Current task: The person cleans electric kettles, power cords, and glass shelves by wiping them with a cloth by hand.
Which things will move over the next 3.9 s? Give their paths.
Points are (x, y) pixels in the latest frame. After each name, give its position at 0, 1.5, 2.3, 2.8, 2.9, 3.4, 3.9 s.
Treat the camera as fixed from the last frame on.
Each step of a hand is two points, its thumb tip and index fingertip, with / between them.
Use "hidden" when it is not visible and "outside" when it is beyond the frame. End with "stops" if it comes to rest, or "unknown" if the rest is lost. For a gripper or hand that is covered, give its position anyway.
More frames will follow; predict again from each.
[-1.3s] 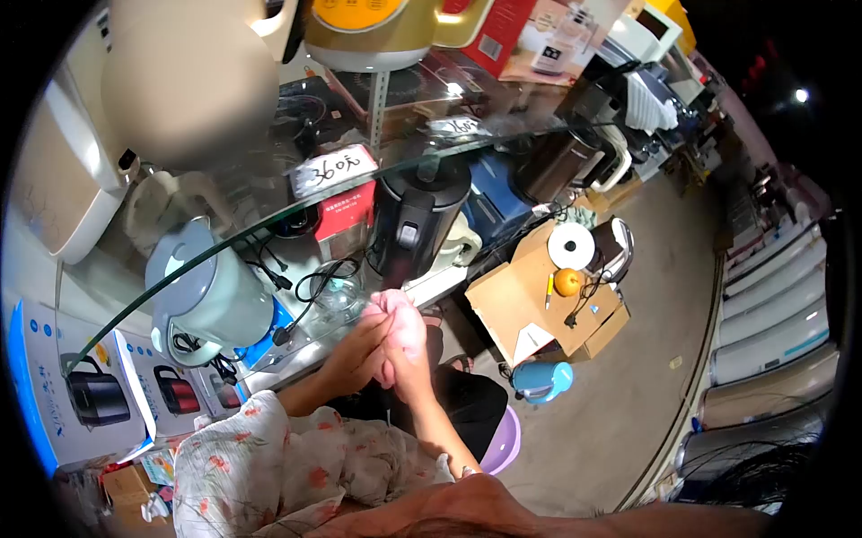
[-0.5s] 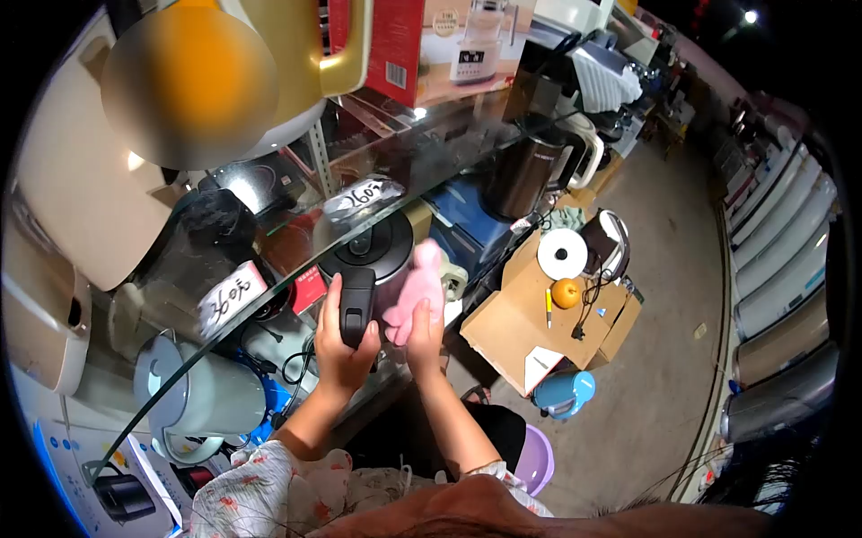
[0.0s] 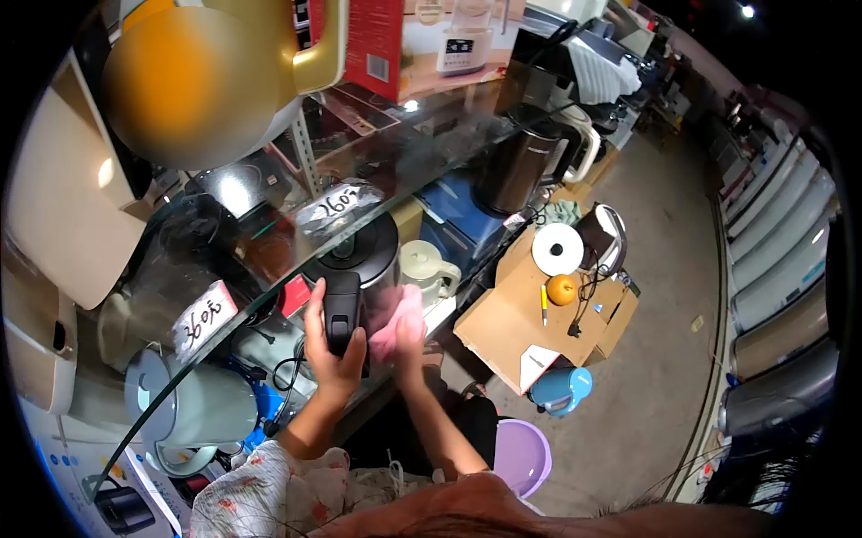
pink cloth: (397, 323) (388, 276) (391, 279) (387, 289) (385, 290) (403, 211) (317, 230)
black electric kettle: (353, 278) (334, 273) (314, 277) stops
left hand: (357, 326)/(316, 283) (379, 313)/(314, 282) (393, 379)/(387, 352) (425, 305)/(417, 280) (429, 304)/(419, 280) (443, 220)/(434, 207) (353, 209)/(332, 205)
right hand: (406, 312)/(400, 299) (383, 263)/(374, 256) (393, 295)/(393, 280) (403, 310)/(399, 288) (431, 313)/(431, 294) (462, 379)/(458, 375) (460, 369)/(453, 368)

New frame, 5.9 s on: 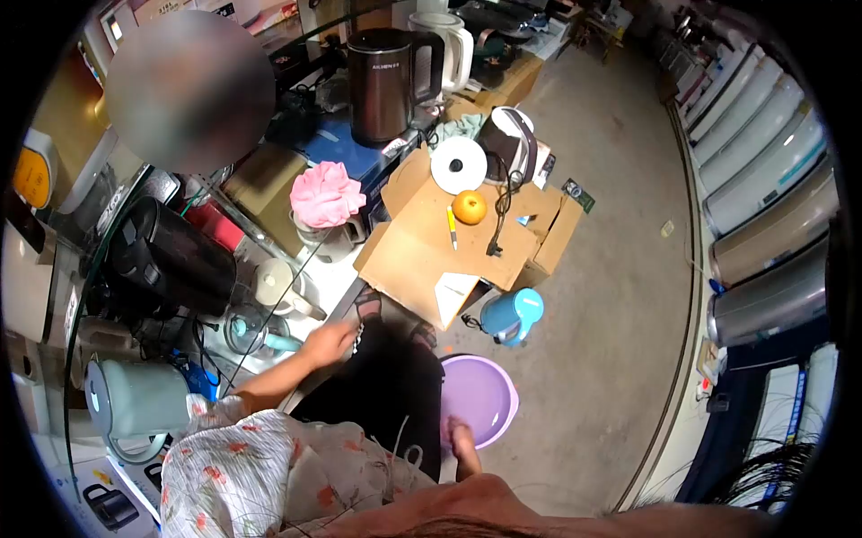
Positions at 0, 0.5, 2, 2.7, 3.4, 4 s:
left hand: (347, 339)/(346, 331) (299, 424)/(296, 429) (327, 370)/(323, 367) (318, 377)/(315, 376) (302, 379)/(301, 380) (307, 389)/(304, 392)
right hand: (454, 417)/(447, 414) (434, 428)/(430, 429) (422, 457)/(426, 453) (421, 471)/(424, 466) (416, 463)/(414, 460) (441, 468)/(441, 468)

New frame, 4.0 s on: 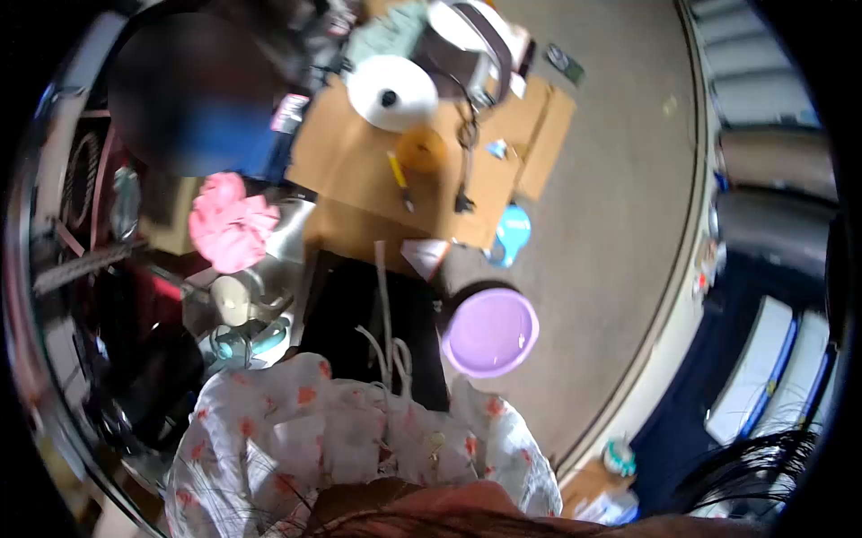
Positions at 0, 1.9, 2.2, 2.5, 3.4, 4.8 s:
black power cord with plug: (333, 69) (333, 69) (333, 69) (333, 69) (340, 56) (351, 74)
left hand: (306, 367)/(305, 368) outside unknown
right hand: (442, 421)/(442, 418) (458, 355)/(461, 348) (461, 329)/(469, 318) (460, 338)/(468, 326) (332, 36)/(339, 18) (328, 78)/(339, 72)

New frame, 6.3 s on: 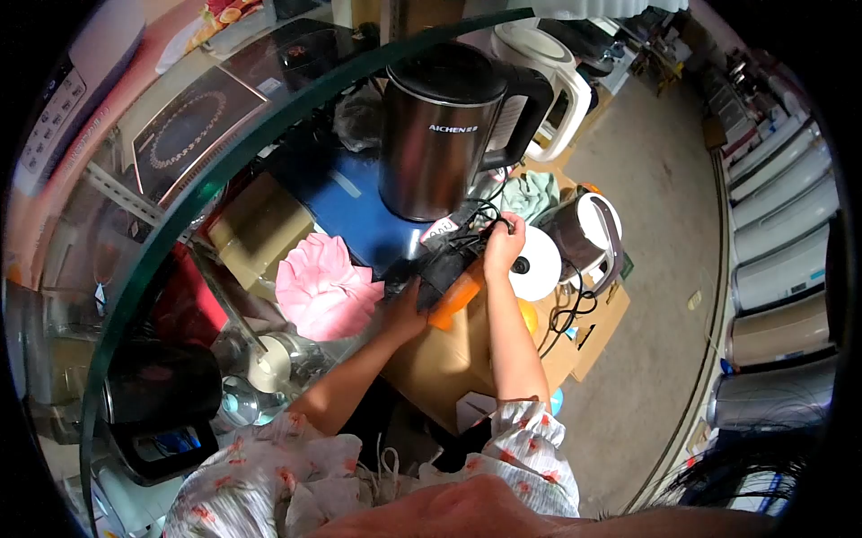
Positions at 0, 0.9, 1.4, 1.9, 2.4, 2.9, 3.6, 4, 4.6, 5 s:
pink cloth: (326, 286) (326, 286) (360, 288) (450, 292) (446, 287) (450, 304) (439, 283) (409, 294) (304, 410) (312, 453)
brown steel electric kettle: (438, 134) (438, 134) (438, 134) (438, 134) (438, 134) (438, 134) (438, 134) (427, 135) (339, 221) (280, 294)
black power cord with plug: (480, 226) (397, 368) outside (452, 526) (454, 528) (430, 505) outside hidden outside hidden
left hand: (426, 308)/(416, 277) (430, 346)/(438, 324) (348, 277)/(347, 263) (461, 278)/(470, 277) (458, 277)/(470, 279) (457, 293)/(464, 290) (448, 271)/(465, 263) (416, 288)/(450, 284) (280, 413)/(321, 407) (287, 465)/(314, 445)
right hand: (498, 221)/(498, 213) (448, 295)/(439, 284) (424, 336)/(435, 309) (417, 339)/(438, 325) (438, 345)/(450, 326) (444, 343)/(468, 321) (481, 262)/(488, 254) (505, 126)/(550, 96) (414, 231)/(455, 190) (346, 412)/(403, 363)

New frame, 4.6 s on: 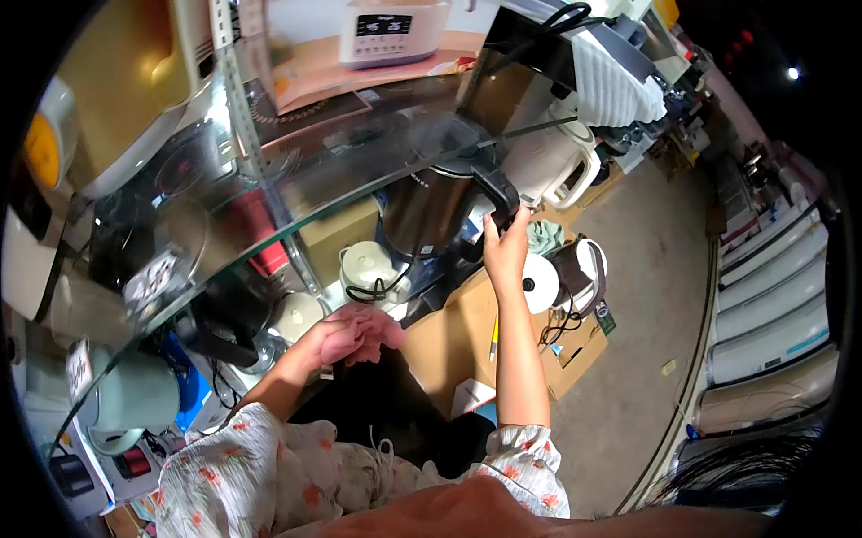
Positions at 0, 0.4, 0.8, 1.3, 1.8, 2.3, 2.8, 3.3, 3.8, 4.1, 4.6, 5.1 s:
pink cloth: (361, 334) (349, 379) (371, 390) (404, 428) (485, 348) (361, 278) (359, 275) (360, 276) (359, 321) (380, 301) (378, 302) (395, 313)
brown steel electric kettle: (438, 202) (399, 228) stops
black power cord with plug: (374, 288) (345, 330) (368, 333) (368, 335) (366, 330) (364, 336) (363, 330) (351, 338) (339, 342) (344, 334) (353, 315) (370, 313)
left hand: (361, 316)/(387, 325) (346, 365)/(369, 358) (358, 361)/(370, 362) (359, 349)/(380, 353) (361, 347)/(372, 351) (359, 350)/(362, 358) (357, 348)/(363, 352) (346, 340)/(356, 345) (351, 341)/(351, 355) (344, 337)/(347, 353) (351, 330)/(356, 346) (348, 344)/(342, 343)
right hand: (487, 217)/(514, 202) (418, 320)/(459, 301) (381, 387)/(386, 371) (457, 429)/(440, 411) (506, 329)/(488, 317) (376, 296)/(384, 280) (377, 294)/(387, 278) (375, 295)/(385, 280) (355, 333)/(369, 320) (395, 291)/(398, 291) (371, 303)/(370, 295) (423, 302)/(403, 296)

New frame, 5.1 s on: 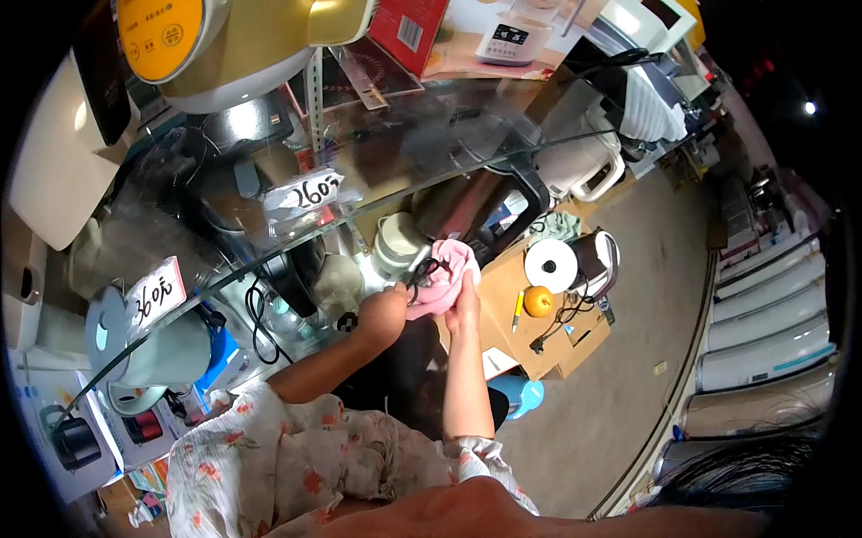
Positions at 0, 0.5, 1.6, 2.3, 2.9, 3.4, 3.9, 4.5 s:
pink cloth: (444, 276) (444, 277) (460, 307) (492, 229) (473, 258) (445, 300) (508, 290) (477, 289)
black power cord with plug: (424, 273) (417, 274) (386, 243) (400, 243) stops
left hand: (403, 300)/(396, 300) (398, 289)/(392, 285) (369, 257)/(352, 242) (483, 247)/(497, 222) (468, 276)/(475, 240) (451, 295)/(448, 272) (508, 259)/(503, 229) (498, 173)/(499, 142)
right hand: (473, 267)/(453, 261) (462, 265)/(468, 266) (491, 289)/(486, 282) (507, 238)/(539, 220) (515, 219)/(539, 213) (516, 228)/(534, 218) (537, 268)/(538, 262) (477, 253)/(476, 248)

